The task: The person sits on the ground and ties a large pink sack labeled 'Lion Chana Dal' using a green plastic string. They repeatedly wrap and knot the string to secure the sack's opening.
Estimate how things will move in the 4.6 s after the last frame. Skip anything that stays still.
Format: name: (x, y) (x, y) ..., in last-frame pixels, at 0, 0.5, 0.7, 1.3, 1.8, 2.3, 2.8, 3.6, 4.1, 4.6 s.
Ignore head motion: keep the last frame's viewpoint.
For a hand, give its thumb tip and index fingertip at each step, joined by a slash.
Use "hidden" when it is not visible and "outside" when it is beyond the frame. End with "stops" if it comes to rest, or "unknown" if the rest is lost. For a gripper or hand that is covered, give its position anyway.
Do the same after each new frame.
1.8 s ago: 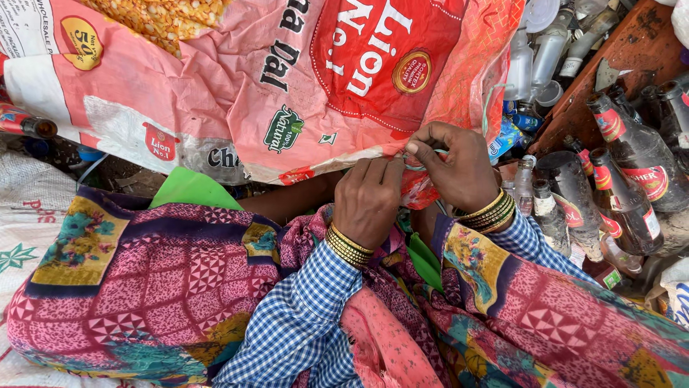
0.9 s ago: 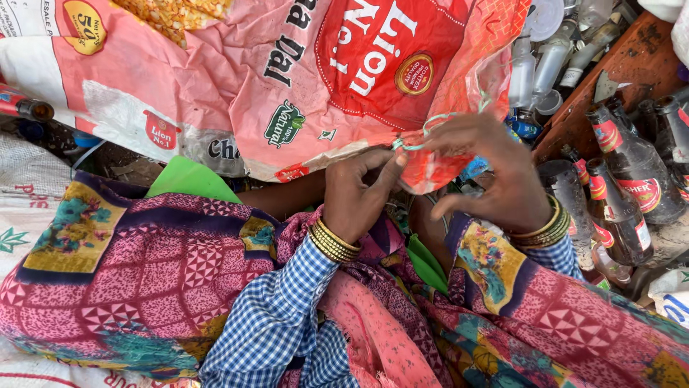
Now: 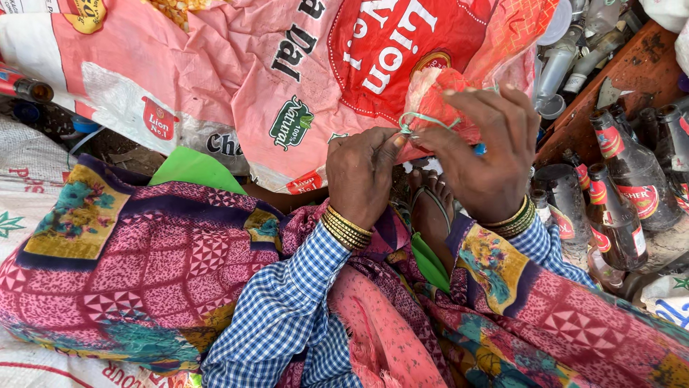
pink Lion Chana Dal sack: (282, 59) (277, 66) (277, 65) (280, 70) (277, 72) (279, 75) (275, 62) (280, 12) (291, 9) (291, 7)
green plastic string: (418, 121) (421, 129) (420, 130) (421, 128) (426, 127) (423, 128) (416, 126) (420, 144) (442, 142) (462, 120)
left hand: (403, 140)/(400, 139) (408, 145)/(403, 142) (409, 147)/(402, 140) (404, 147)/(399, 140) (407, 147)/(401, 139) (408, 144)/(400, 143) (411, 139)/(399, 141) (417, 143)/(404, 137) (411, 151)/(406, 141) (402, 147)/(396, 151)
right hand: (424, 138)/(433, 131) (427, 144)/(431, 136) (424, 148)/(432, 143) (430, 139)/(432, 133) (421, 140)/(430, 135) (427, 131)/(431, 126) (423, 124)/(428, 117) (428, 128)/(436, 135) (484, 120)/(484, 95) (421, 195)/(439, 173)

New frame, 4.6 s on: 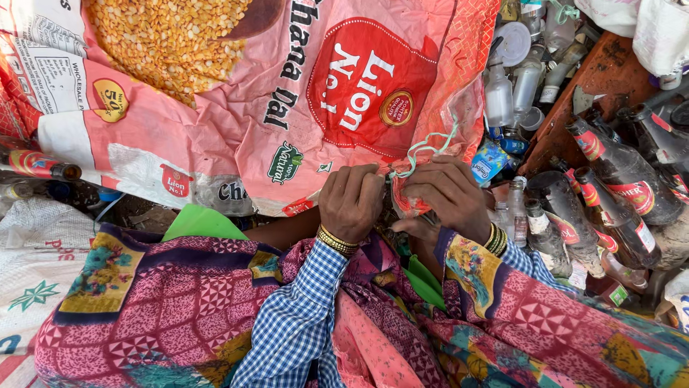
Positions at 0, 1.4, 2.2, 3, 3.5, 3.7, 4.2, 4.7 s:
pink Lion Chana Dal sack: (271, 82) (266, 82) (271, 74) (280, 75) (267, 85) (261, 87) (255, 93) (268, 90)
green plastic string: (425, 147) (451, 140) (336, 146) (337, 146) (358, 103) (363, 110) (353, 127) (367, 108)
left hand: (380, 177)/(374, 181) (384, 189)/(387, 175) (375, 184)/(370, 173) (366, 158)/(373, 162) (387, 182)/(379, 167) (381, 171)/(375, 167) (382, 168)/(374, 169) (379, 168)/(376, 163)
right hand: (401, 215)/(412, 193) (407, 178)/(408, 173) (392, 186)/(401, 162) (392, 185)/(403, 166) (410, 136)/(411, 127) (414, 147)/(438, 113) (394, 163)/(406, 158) (409, 175)/(410, 174)

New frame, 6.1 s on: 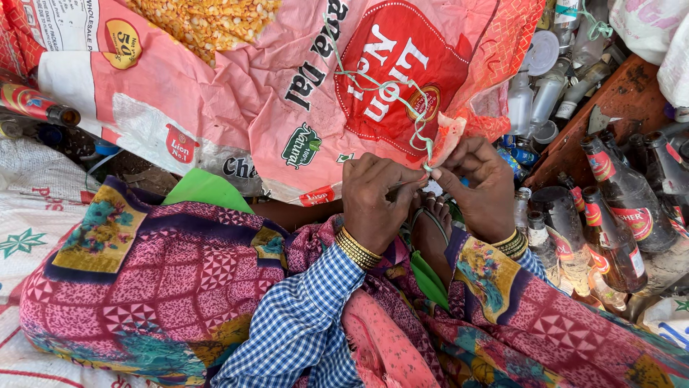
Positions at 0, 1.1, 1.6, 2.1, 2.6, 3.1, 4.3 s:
pink Lion Chana Dal sack: (296, 67) (288, 72) (293, 65) (285, 60) (285, 50) (286, 42) (334, 22)
green plastic string: (398, 99) (400, 92) (402, 94) (393, 106) (403, 105) (418, 115) (485, 76)
left hand: (420, 182)/(418, 177) (416, 173)/(411, 174) (411, 175)/(407, 170) (409, 174)/(408, 163) (417, 178)/(414, 168) (418, 175)/(419, 161) (475, 151)/(468, 128)
right hand: (436, 172)/(452, 160) (426, 172)/(432, 158) (424, 176)/(432, 165) (426, 170)/(427, 170) (446, 159)/(449, 180) (658, 122)/(581, 148) (556, 27)/(556, 9)

